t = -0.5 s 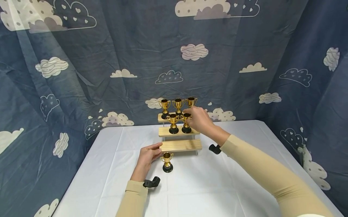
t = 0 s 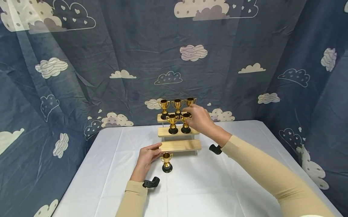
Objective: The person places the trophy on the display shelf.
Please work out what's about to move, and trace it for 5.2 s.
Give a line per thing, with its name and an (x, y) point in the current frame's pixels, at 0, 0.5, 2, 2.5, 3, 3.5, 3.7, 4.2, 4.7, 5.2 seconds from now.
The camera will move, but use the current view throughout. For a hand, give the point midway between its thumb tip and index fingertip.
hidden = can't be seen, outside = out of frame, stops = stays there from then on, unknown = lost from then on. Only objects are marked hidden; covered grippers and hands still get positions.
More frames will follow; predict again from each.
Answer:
right hand: (189, 115) (190, 116) (189, 139) (182, 147) (176, 152) (169, 155) (169, 155) (169, 156) stops

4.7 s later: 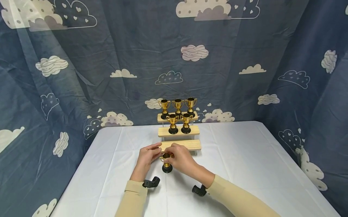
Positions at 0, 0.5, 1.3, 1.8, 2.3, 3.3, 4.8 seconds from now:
small gold trophy with black base: (167, 163) (169, 165) (173, 162) (176, 156) (179, 149) (181, 141) (181, 140)
right hand: (169, 157) (171, 157) (176, 155) (178, 149) (182, 142) (184, 134) (184, 132)

